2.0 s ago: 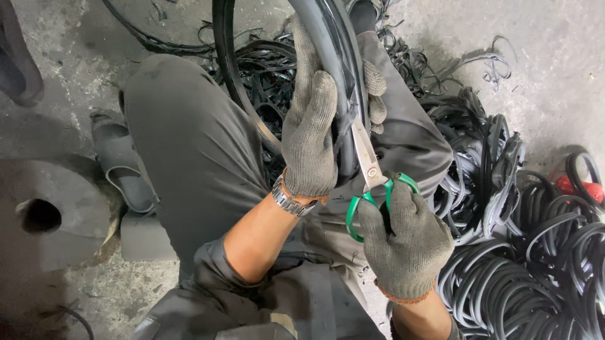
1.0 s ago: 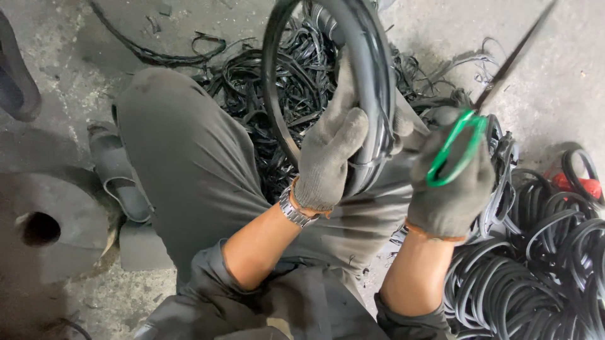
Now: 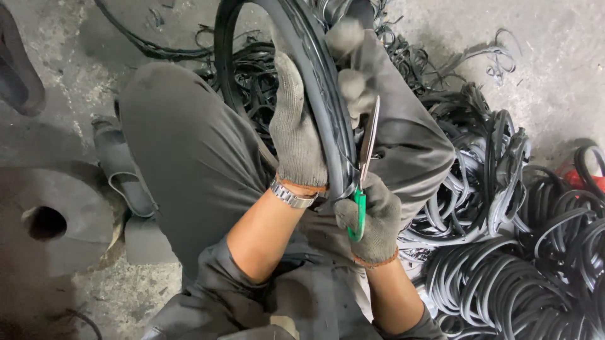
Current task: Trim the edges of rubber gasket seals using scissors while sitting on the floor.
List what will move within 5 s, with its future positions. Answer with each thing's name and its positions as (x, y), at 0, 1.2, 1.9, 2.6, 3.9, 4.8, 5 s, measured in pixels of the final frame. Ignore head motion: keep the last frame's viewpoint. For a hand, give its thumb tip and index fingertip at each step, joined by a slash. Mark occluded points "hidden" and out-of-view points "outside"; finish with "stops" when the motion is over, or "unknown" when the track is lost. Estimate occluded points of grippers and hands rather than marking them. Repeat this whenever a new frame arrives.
green-handled scissors: (362, 179) (349, 189) (350, 190) (354, 189) (358, 188) (359, 177) (359, 176)
black rubber gasket ring: (302, 76) (289, 71) (289, 72) (286, 72) (292, 65) stops
left hand: (274, 69)/(328, 40) (271, 71)/(312, 57) (272, 72)/(286, 46) (273, 78)/(302, 59) (288, 77)/(317, 63) (297, 83)/(326, 63) (300, 87)/(328, 68)
right hand: (339, 200)/(347, 180) (343, 212)/(368, 188) (345, 214)/(369, 187) (349, 215)/(372, 186) (354, 213)/(377, 188) (354, 206)/(377, 181) (353, 204)/(377, 180)

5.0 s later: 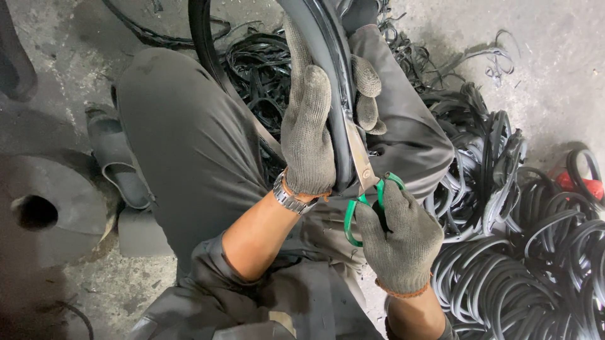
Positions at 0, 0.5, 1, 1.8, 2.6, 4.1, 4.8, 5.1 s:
green-handled scissors: (366, 175) (365, 179) (359, 173) (367, 171) (379, 167) (408, 180) (388, 206) (360, 220)
black rubber gasket ring: (307, 57) (313, 57) (314, 61) (318, 59) (331, 65) (366, 83) (316, 57) (320, 59)
left hand: (313, 81)/(342, 63) (302, 77)/(328, 43) (305, 80)/(342, 61) (311, 84)/(345, 66) (343, 106)/(338, 50) (326, 87)/(349, 54) (297, 59)/(359, 71) (300, 58)/(359, 53)
right hand: (359, 204)/(384, 180) (359, 202)/(384, 175) (351, 202)/(384, 171) (359, 201)/(384, 176) (370, 198)/(403, 171) (364, 199)/(399, 173) (383, 225)/(392, 201) (361, 238)/(370, 223)

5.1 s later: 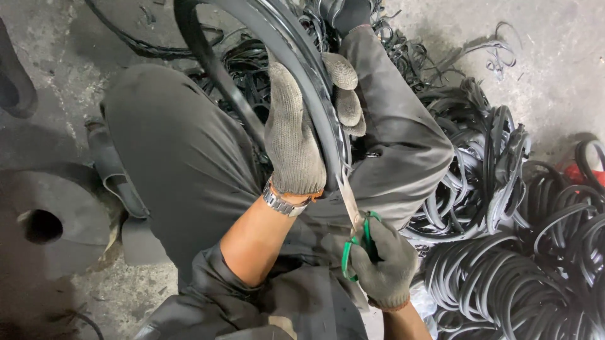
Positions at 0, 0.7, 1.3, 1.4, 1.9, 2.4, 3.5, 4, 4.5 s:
green-handled scissors: (356, 222) (355, 196) (349, 189) (350, 188) (355, 187) (361, 193) (365, 173) (375, 172) (375, 165)
black rubber gasket ring: (293, 68) (290, 70) (290, 73) (290, 73) (290, 74) (294, 71) (300, 70) (307, 73) (314, 76)
left hand: (272, 70)/(334, 59) (267, 69)/(332, 73) (265, 64)/(339, 77) (264, 66)/(334, 74) (271, 77)/(326, 73) (279, 79)/(327, 68) (298, 90)/(326, 53) (316, 95)/(343, 57) (330, 101)/(350, 78)
right hand: (358, 239)/(366, 224) (352, 220)/(368, 195) (348, 215)/(369, 189) (348, 214)/(369, 188) (353, 213)/(370, 187) (359, 216)/(375, 191) (360, 202)/(381, 181) (369, 197)/(387, 177) (365, 194)/(388, 172)

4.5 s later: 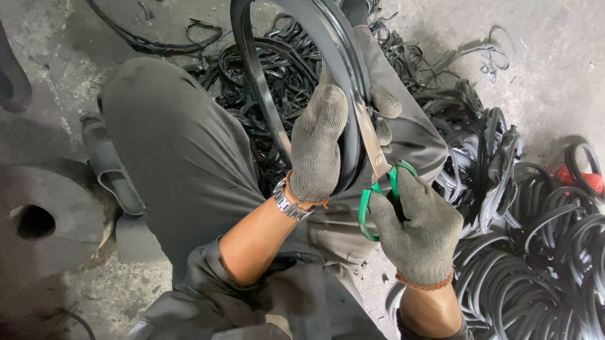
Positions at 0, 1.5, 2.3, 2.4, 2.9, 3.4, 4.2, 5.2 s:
green-handled scissors: (379, 164) (392, 171) (357, 196) (352, 191) (343, 184) (347, 183) (356, 189) (347, 182)
black rubber gasket ring: (321, 76) (343, 86) (303, 70) (306, 72) (298, 75) (296, 75) (305, 69) (317, 84)
left hand: (337, 99)/(356, 78) (299, 71)/(347, 42) (277, 61)/(349, 68) (277, 61)/(352, 70) (265, 62)/(337, 68) (261, 64)/(337, 69) (284, 69)/(354, 83) (303, 61)/(322, 55)
right hand: (369, 193)/(392, 171) (354, 189)/(382, 162) (348, 215)/(365, 199) (346, 216)/(365, 200) (336, 213)/(365, 182) (338, 209)/(368, 182) (347, 215)/(375, 187) (344, 205)/(353, 185)

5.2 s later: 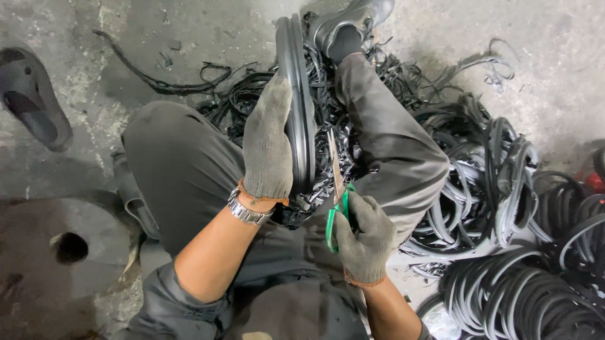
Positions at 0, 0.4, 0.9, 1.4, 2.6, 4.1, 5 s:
green-handled scissors: (339, 192) (327, 201) (323, 201) (344, 177) (335, 168) (325, 194) (333, 206)
left hand: (280, 86)/(301, 79) (274, 89)/(299, 89) (271, 88)/(297, 73) (279, 95)/(303, 82) (293, 105)/(310, 92) (271, 93)/(290, 86) (274, 90)/(287, 84)
right hand: (338, 213)/(344, 194) (326, 224)/(337, 204) (321, 227)/(333, 205) (342, 200)/(349, 180) (334, 191)/(347, 171) (323, 222)/(337, 200) (334, 230)/(344, 209)

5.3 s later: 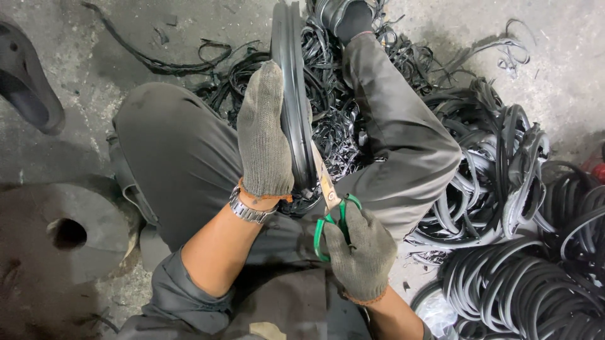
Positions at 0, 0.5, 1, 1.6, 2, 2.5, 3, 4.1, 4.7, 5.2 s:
green-handled scissors: (331, 196) (326, 193) (332, 179) (353, 174) (335, 201) (328, 198) (326, 194) (346, 191) (334, 198) (335, 186)
black rubber gasket ring: (294, 96) (289, 91) (299, 85) (307, 111) (301, 102) (295, 95) (292, 92) (311, 106) (301, 96) (299, 88)
left hand: (273, 80)/(291, 73) (270, 80)/(284, 63) (285, 81)/(302, 73) (286, 75)/(311, 81) (284, 74)/(305, 71) (282, 84)/(287, 63) (285, 90)/(284, 62) (294, 79)/(315, 81) (292, 81)/(304, 74) (293, 86)/(304, 75)
right hand: (328, 223)/(342, 205) (324, 223)/(340, 199) (327, 207)/(345, 186) (357, 195)/(361, 174) (335, 228)/(347, 203) (327, 227)/(344, 202) (324, 225)/(340, 201) (350, 217)/(359, 192) (333, 226)/(344, 201) (332, 213)/(347, 191)

